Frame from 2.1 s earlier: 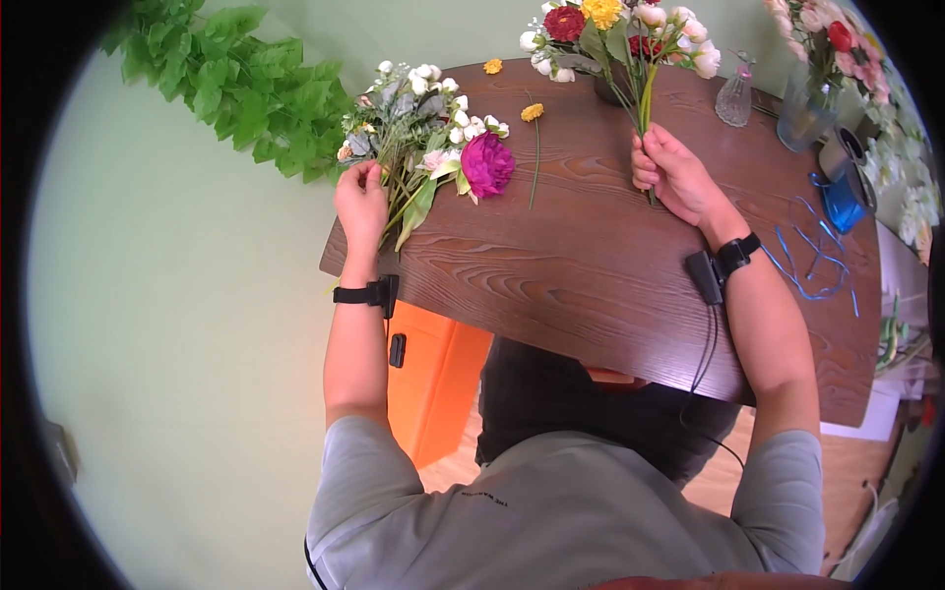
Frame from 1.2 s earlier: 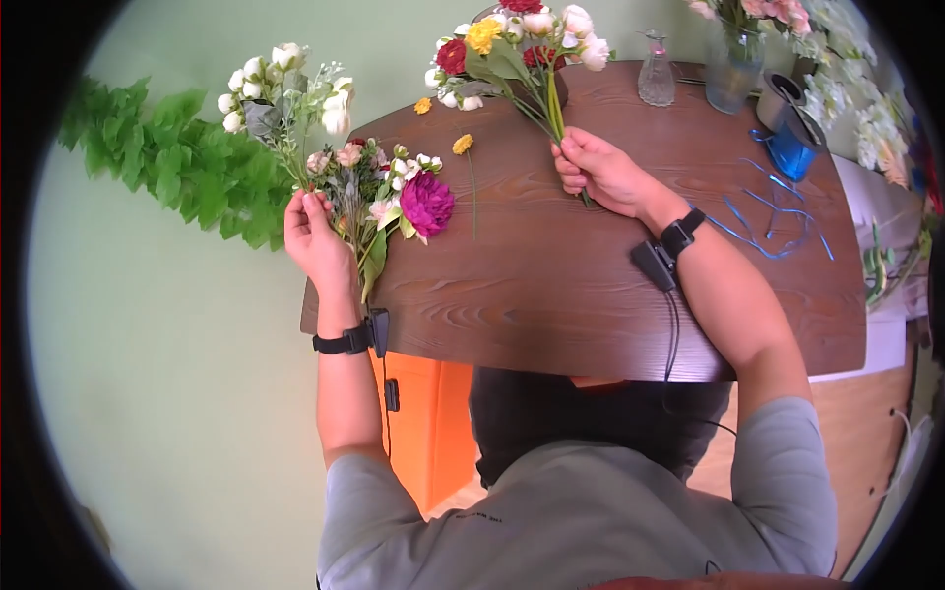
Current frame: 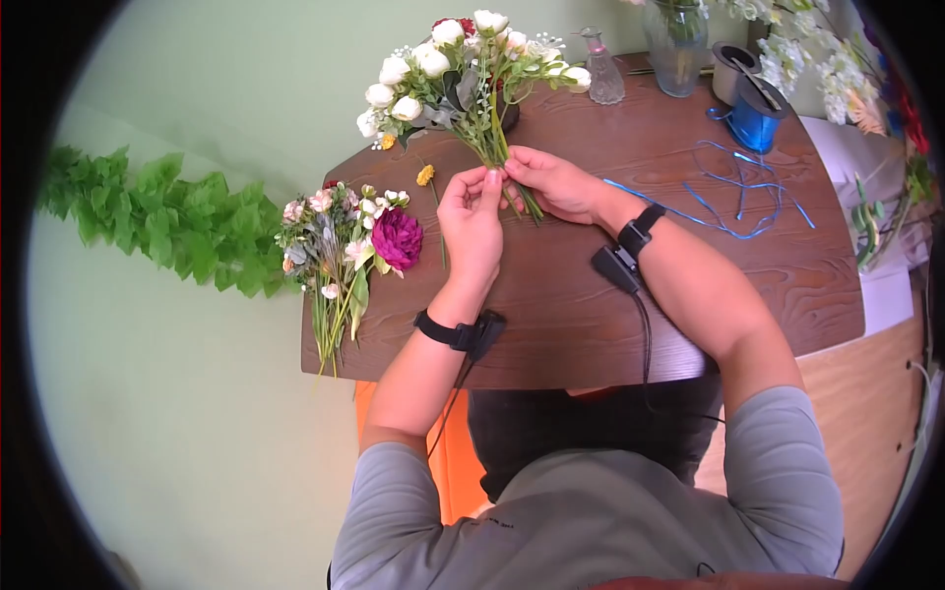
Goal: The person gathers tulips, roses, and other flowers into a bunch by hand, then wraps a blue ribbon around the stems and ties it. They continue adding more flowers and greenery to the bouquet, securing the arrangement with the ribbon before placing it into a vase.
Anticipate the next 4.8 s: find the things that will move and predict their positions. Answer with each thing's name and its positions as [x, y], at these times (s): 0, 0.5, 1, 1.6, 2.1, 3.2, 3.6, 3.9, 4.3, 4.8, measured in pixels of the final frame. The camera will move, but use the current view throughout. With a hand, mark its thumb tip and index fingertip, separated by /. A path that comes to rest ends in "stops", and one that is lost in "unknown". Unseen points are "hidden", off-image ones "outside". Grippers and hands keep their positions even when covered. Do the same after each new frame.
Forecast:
mixed flower bouquet: [487, 86] [449, 98] [430, 123] [445, 114] [452, 99] [454, 95] [464, 88] [484, 74] [472, 80] [452, 98]
white rosebud sprig: [450, 91] [430, 102] hidden hidden hidden hidden hidden hidden hidden hidden
pink and lavender flower sprig: [317, 224] [317, 224] [317, 224] [317, 224] [312, 234] [270, 188] [294, 137] [370, 121] [414, 117] [403, 129]
left hand: [494, 173]/[494, 171] [496, 164]/[500, 149] [484, 158]/[513, 173] [472, 198]/[473, 183] [337, 282]/[329, 279] [312, 263]/[311, 258] [395, 244]/[394, 237] [469, 216]/[468, 211] [498, 201]/[499, 196] [497, 185]/[488, 201]
right hand: [504, 159]/[498, 175] [504, 166]/[489, 174] [503, 184]/[498, 199] [501, 177]/[498, 194] [503, 166]/[498, 181] [504, 165]/[497, 180] [508, 159]/[501, 175] [510, 155]/[503, 171] [509, 160]/[498, 176] [503, 165]/[494, 182]

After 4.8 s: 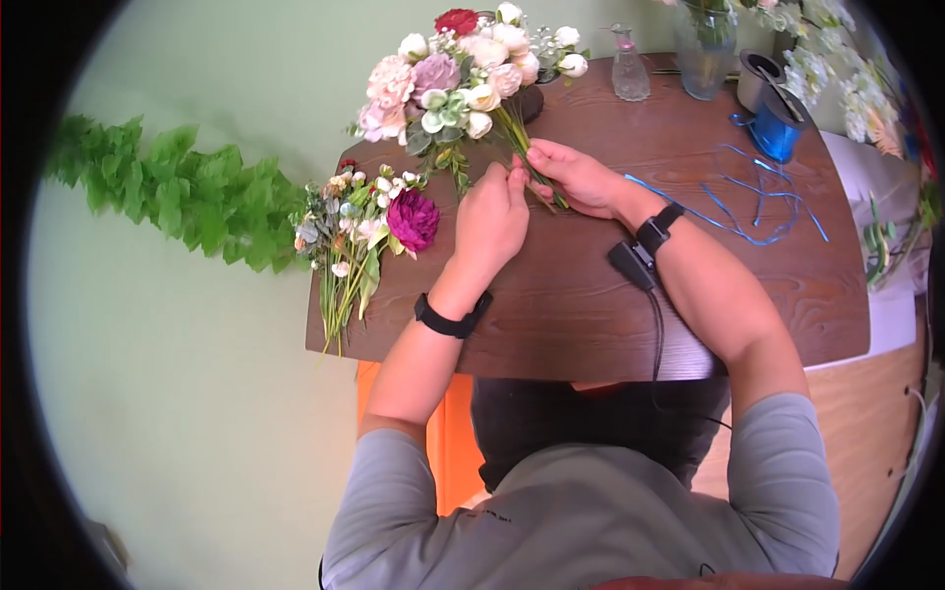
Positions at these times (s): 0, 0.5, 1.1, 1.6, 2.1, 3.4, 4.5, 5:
mixed flower bouquet: [480, 81] [468, 98] [447, 123] [437, 128] [435, 120] hidden [456, 93] [459, 93]
pink and lavender flower sprig: [428, 109] [428, 124] [415, 144] hidden hidden hidden hidden hidden
white and blush flower sprig: [371, 233] [371, 233] [371, 233] [371, 233] [371, 233] [371, 233] [351, 219] [316, 190]
peach and cream flower sprig: [320, 218] [320, 218] [320, 218] [320, 218] [320, 218] [320, 218] [352, 172] [363, 184]
left hand: [520, 171]/[510, 187] [521, 172]/[509, 182] [524, 147]/[517, 155] [512, 134]/[519, 155] [507, 146]/[515, 153] [347, 247]/[347, 264] [333, 229]/[344, 235] [321, 204]/[331, 191]
right hand: [527, 152]/[517, 168] [524, 160]/[517, 172] [520, 175]/[512, 196] [522, 182]/[522, 203] [519, 175]/[523, 196] unknown

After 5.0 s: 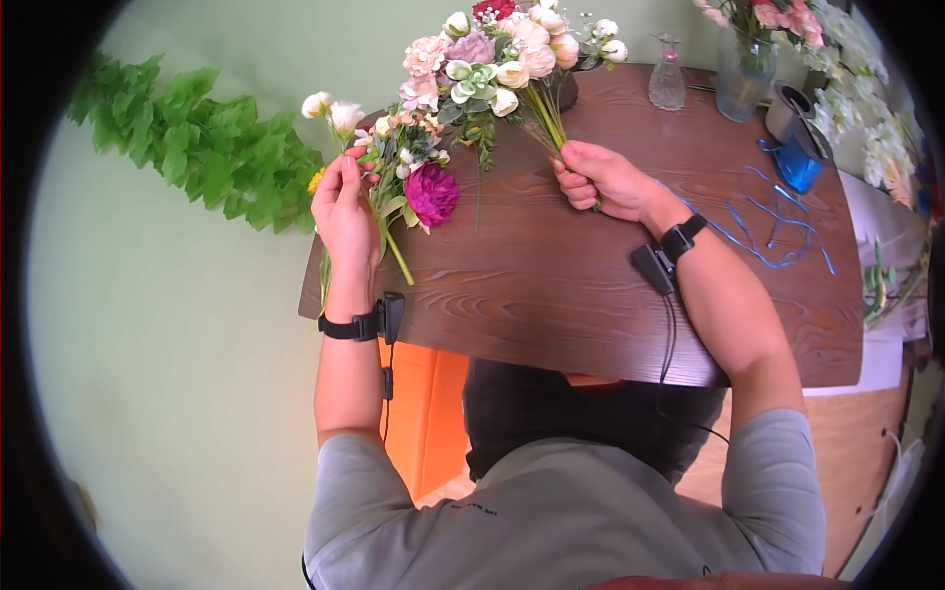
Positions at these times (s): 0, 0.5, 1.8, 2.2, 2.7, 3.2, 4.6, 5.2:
mixed flower bouquet: [509, 71] [506, 63] [498, 78] [484, 96] [489, 101] [505, 81] [511, 75] [525, 64]
white and blush flower sprig: [347, 145] [507, 97] [520, 90] hidden hidden hidden hidden hidden
peach and cream flower sprig: [402, 145] hidden hidden hidden hidden [369, 149] [356, 108] [302, 138]
left hand: [347, 161]/[359, 149] [536, 130]/[545, 123] [555, 145]/[549, 135] [546, 120]/[558, 151] [546, 120]/[567, 151] [543, 187]/[544, 162] [341, 191]/[337, 192] [413, 180]/[407, 176]
right hand: [564, 148]/[565, 169] [561, 151]/[561, 168] [560, 156]/[563, 174] [559, 164]/[559, 180] [555, 170]/[554, 190] [562, 161]/[562, 173] [563, 158]/[562, 168] [567, 152]/[563, 163]

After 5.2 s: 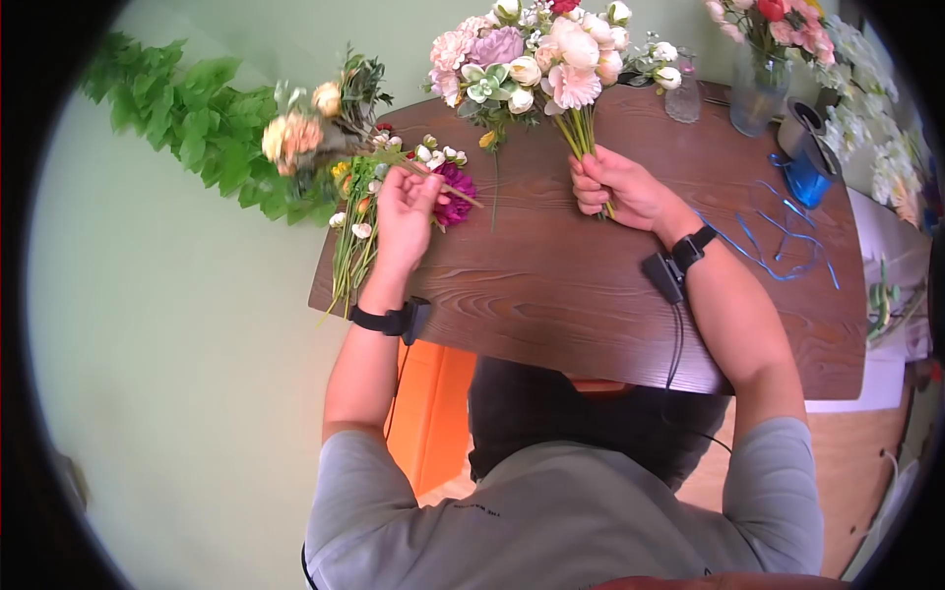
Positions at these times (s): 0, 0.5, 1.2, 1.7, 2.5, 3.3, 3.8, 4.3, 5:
mixed flower bouquet: [549, 71] [565, 65] [559, 71] [561, 78] [520, 101] [489, 142] [483, 147] stops
peach and cream flower sprig: [328, 130] [424, 147] [440, 117] [477, 76] [440, 133] hidden hidden hidden hidden
blue ribbon piece: [753, 261] [753, 261] [753, 261] [753, 261] [753, 261] [753, 261] [753, 261] [753, 261] [731, 231]
left hand: [434, 178]/[429, 173] [539, 198]/[532, 184] [541, 185]/[531, 171] [578, 174]/[569, 147] [585, 135]/[578, 165] [552, 148]/[536, 184] [539, 140]/[532, 178] [538, 141]/[530, 173] [535, 142]/[526, 173]
right hand: [586, 158]/[581, 168] [589, 153]/[583, 165] [584, 157]/[582, 168] [578, 160]/[562, 163] [572, 178]/[565, 198] [560, 194]/[565, 218] [553, 188]/[559, 218] [602, 192]/[609, 204] [694, 224]/[701, 220]

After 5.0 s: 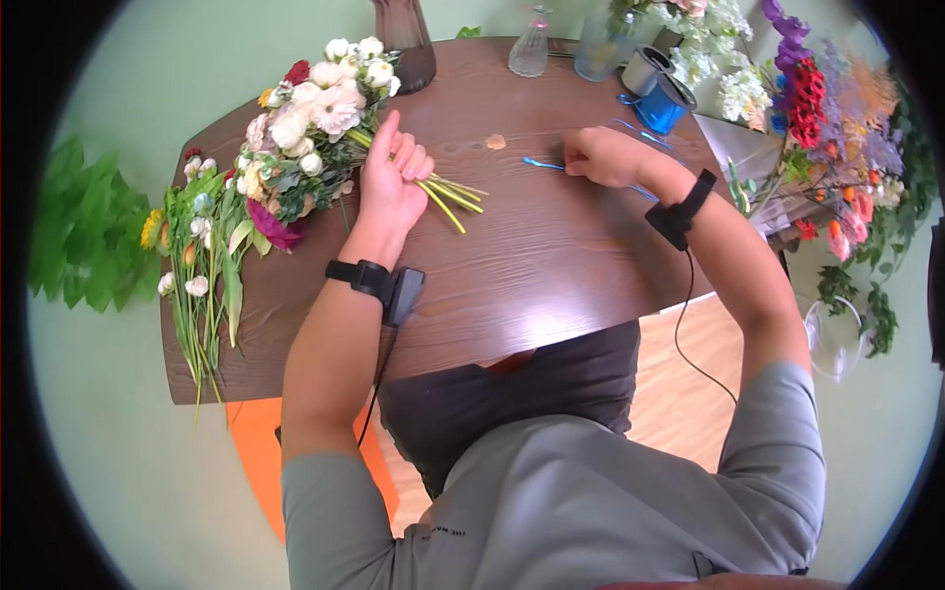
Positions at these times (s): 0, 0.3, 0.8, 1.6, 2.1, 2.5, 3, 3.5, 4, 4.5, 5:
mixed flower bouquet: [322, 130] [319, 131] [322, 134] [318, 137] [318, 136] [318, 134] [317, 133] [315, 132] [315, 135] [297, 142] [307, 137]
blue ribbon piece: [591, 171] [580, 134] [521, 102] [472, 116] [442, 145] [440, 162] [470, 216] [476, 136] [442, 175] [441, 166] [451, 163]
left hand: [393, 115]/[387, 153] [393, 115]/[386, 154] [388, 113]/[385, 156] [373, 110]/[386, 151] [392, 114]/[387, 152] [392, 114]/[387, 154] unknown
right hand: [572, 170]/[576, 165] [565, 122]/[564, 120] [485, 89]/[496, 105] [443, 111]/[454, 127] [422, 140]/[435, 153] [431, 170]/[439, 188] [477, 229]/[480, 246] [483, 116]/[482, 124] [431, 210]/[437, 222] [456, 234]/[452, 254] [470, 134]/[512, 133]

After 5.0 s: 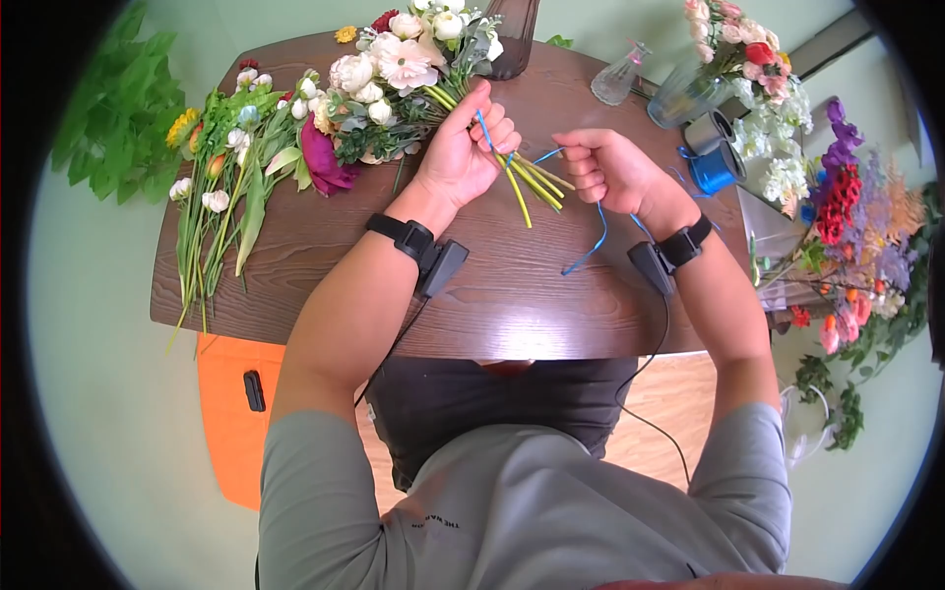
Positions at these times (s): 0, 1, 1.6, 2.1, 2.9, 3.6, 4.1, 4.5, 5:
left hand: [483, 84]/[469, 120] [480, 82]/[469, 119] [477, 82]/[464, 119] [488, 88]/[472, 124] [501, 92]/[483, 133] [473, 79]/[463, 113] [486, 87]/[470, 123] [492, 90]/[474, 126] [500, 95]/[486, 131]
right hand: [558, 141]/[598, 153] [501, 207]/[509, 244] [556, 173]/[566, 184] [544, 130]/[556, 144] [538, 129]/[551, 161] [516, 212]/[518, 247] [555, 141]/[577, 157] [539, 126]/[566, 142] [539, 123]/[542, 161]

